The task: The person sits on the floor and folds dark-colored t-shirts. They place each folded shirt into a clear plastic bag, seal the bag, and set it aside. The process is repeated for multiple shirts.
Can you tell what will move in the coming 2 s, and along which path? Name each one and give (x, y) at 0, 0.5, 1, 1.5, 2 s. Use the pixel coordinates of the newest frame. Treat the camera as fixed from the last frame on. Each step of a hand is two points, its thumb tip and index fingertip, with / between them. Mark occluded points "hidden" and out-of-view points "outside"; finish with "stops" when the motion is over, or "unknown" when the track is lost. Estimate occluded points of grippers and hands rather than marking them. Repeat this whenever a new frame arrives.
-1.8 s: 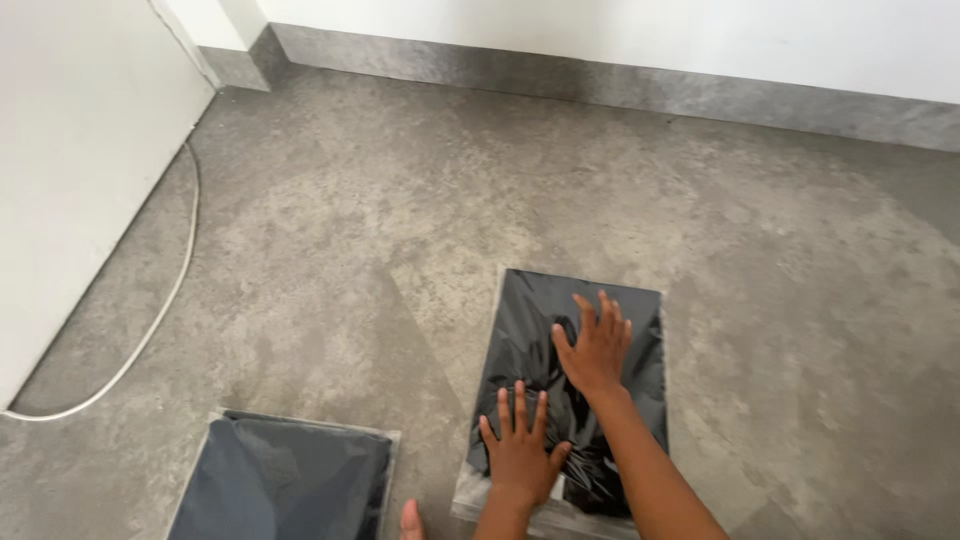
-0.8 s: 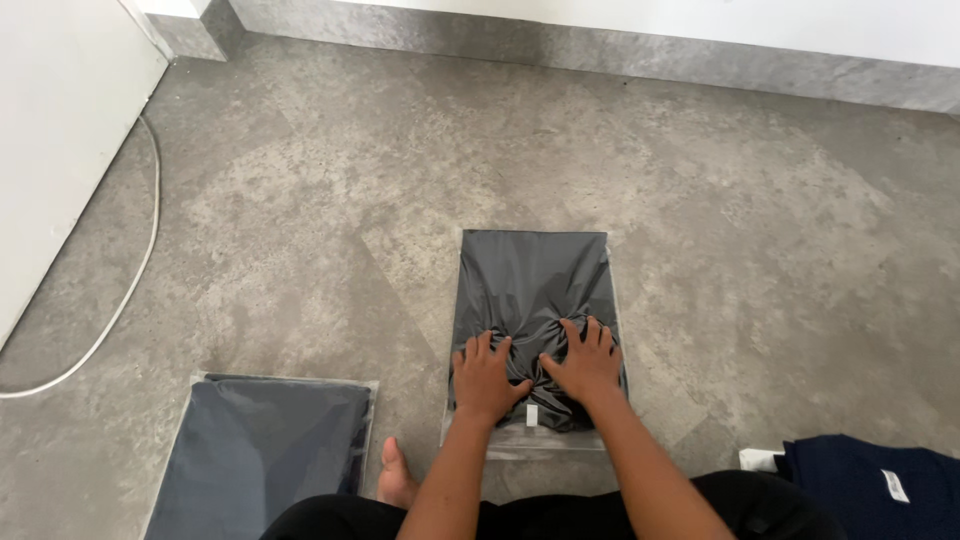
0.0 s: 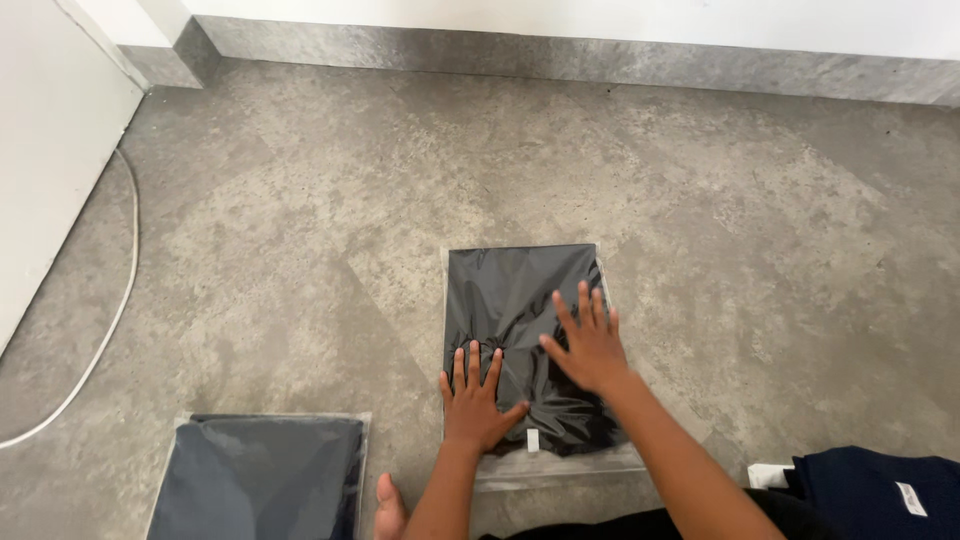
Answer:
black t-shirt in clear plastic bag: (533, 357) (531, 349) (532, 389) (359, 457) outside
left hand: (526, 403)/(500, 350) (462, 374)/(429, 360) (466, 395)/(448, 368) (258, 415)/(270, 363) outside
right hand: (539, 336)/(555, 294) (600, 381)/(618, 373) (599, 409)/(617, 375) (438, 464)/(441, 409) outside

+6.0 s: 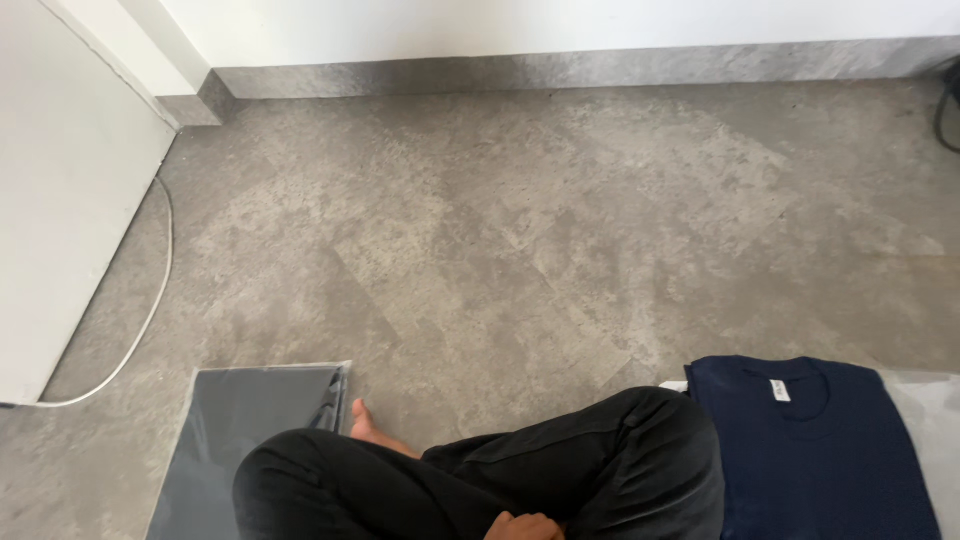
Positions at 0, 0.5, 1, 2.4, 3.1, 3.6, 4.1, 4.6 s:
folded navy t-shirt: (810, 457) (810, 457) (810, 457) outside (844, 520) (826, 489) (846, 503) outside
left hand: (575, 535)/outside outside (819, 449)/(811, 433) (835, 503)/(861, 485) (796, 456)/(806, 432) (764, 412)/(769, 394) (789, 419)/(782, 401) (813, 502)/(843, 488)

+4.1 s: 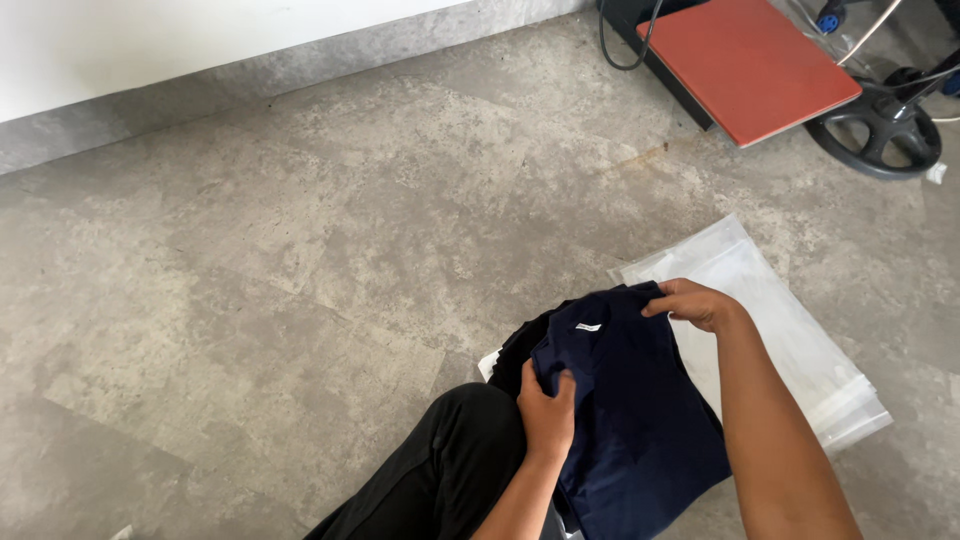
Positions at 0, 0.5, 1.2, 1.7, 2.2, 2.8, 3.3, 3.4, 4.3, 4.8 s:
folded navy t-shirt: (630, 408) (648, 443) (616, 403) (201, 325) (21, 398) (290, 360) (292, 386) stops
left hand: (564, 371)/(558, 355) (593, 443)/(608, 421) (517, 360)/(519, 345) outside outside (286, 383)/(271, 357) (246, 491)/(215, 490) (262, 478)/(216, 470) (274, 464)/(224, 461) (279, 465)/(227, 462)
right hand: (643, 316)/(642, 309) (669, 341)/(664, 320) (709, 298)/(704, 285) (326, 268)/(318, 251) (117, 383)/(143, 344) (284, 524)/(279, 510) (332, 354)/(360, 322) (301, 363)/(309, 328) (165, 349)/(172, 309) (224, 390)/(204, 362)

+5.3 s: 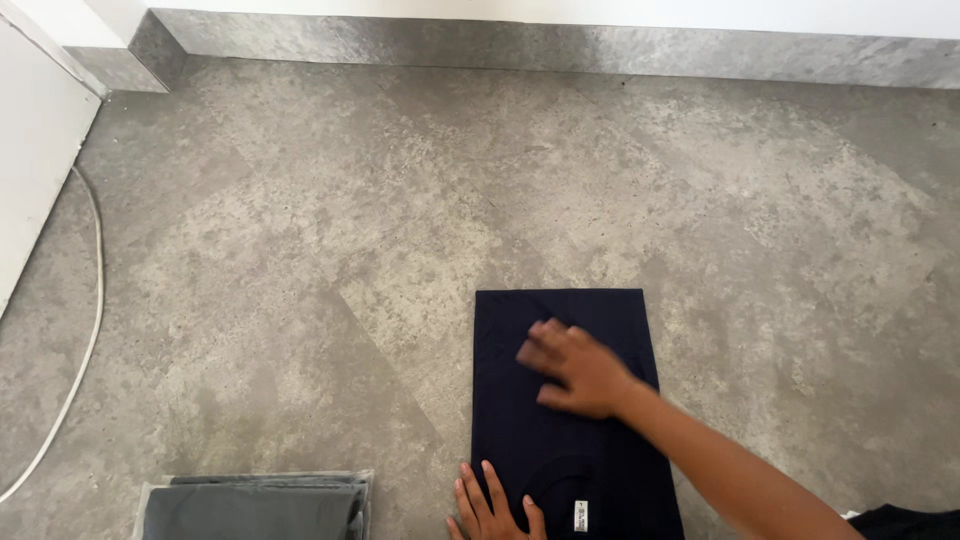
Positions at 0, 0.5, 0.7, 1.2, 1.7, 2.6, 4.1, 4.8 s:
left hand: (529, 496)/(485, 463) (527, 499)/(484, 463) (529, 505)/(485, 469) (556, 525)/(485, 494) outside outside outside outside
right hand: (541, 390)/(522, 348) (598, 408)/(609, 354) (587, 484)/(597, 414) outside/(659, 484) outside outside outside outside

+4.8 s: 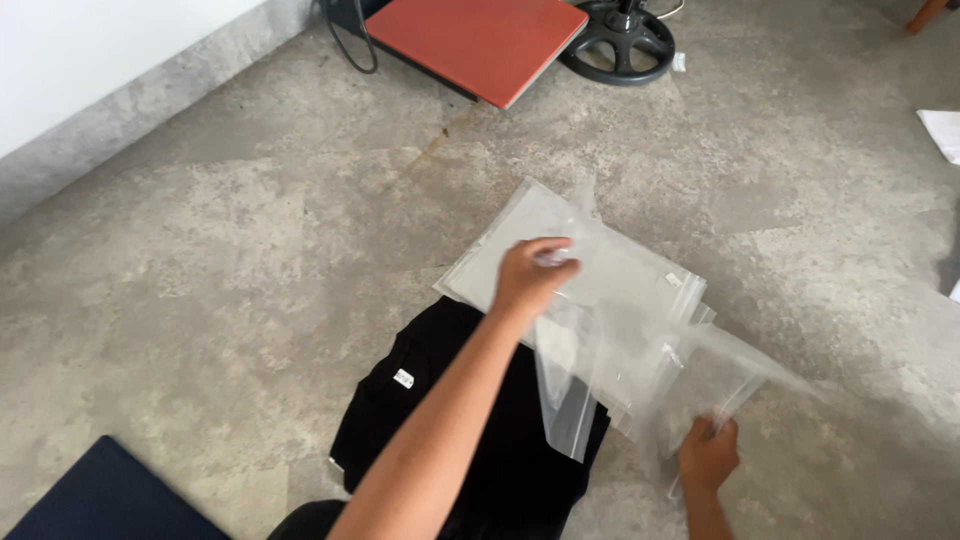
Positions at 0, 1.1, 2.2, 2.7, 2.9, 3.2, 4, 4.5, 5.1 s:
folded navy t-shirt: (113, 503) (113, 503) (113, 503) (113, 503) (113, 503) (113, 503) outside outside outside
clear plastic bag: (693, 382) (685, 382) outside outside outside outside outside stops
clear plastic bag: (570, 322) (582, 272) hidden hidden hidden hidden hidden hidden hidden
left hand: (567, 264)/(566, 245) (634, 434)/(631, 359) outside outside outside outside outside outside outside
right hand: (711, 409)/(714, 416) (723, 419)/(720, 428) outside outside outside/(134, 510) (155, 489)/(195, 441) (34, 502)/(18, 519) outside/(13, 507) (17, 495)/(48, 476)

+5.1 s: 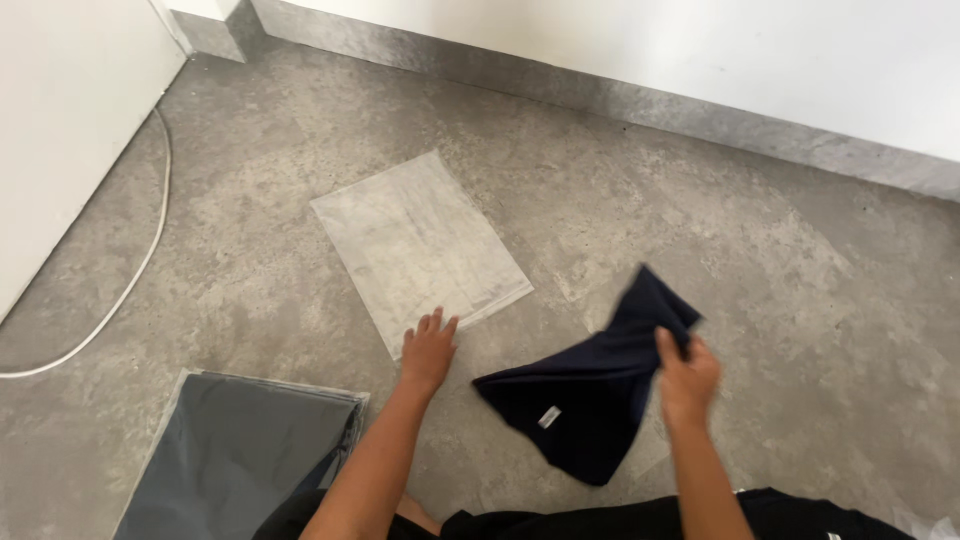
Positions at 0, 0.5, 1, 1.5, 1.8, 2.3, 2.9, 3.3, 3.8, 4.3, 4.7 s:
folded navy t-shirt: (593, 390) (819, 431) (575, 422) (569, 415) (574, 408) (559, 385) (523, 370) (518, 380) (566, 366) (740, 425) (584, 401)
clear plastic bag: (422, 252) (415, 277) (416, 288) (420, 290) (419, 283) (366, 299) (329, 289) (302, 281) (328, 282) (418, 299) (418, 301)
left hand: (456, 346)/(456, 318) (450, 365)/(452, 365) (454, 365)/(451, 362) (449, 365)/(443, 356) (444, 358)/(436, 345) (440, 334)/(433, 335) (393, 339)/(396, 320) (395, 330)/(385, 304) (403, 338)/(401, 339) (479, 364)/(470, 370) (471, 360)/(467, 361)
right hand: (664, 332)/(667, 334) (822, 382)/(820, 370) (543, 366)/(543, 363) (525, 353)/(524, 349) (498, 354)/(499, 352) (474, 338)/(474, 335) (447, 326)/(442, 324) (458, 330)/(455, 328) (611, 339)/(610, 330) (711, 370)/(708, 353) (521, 371)/(519, 370)

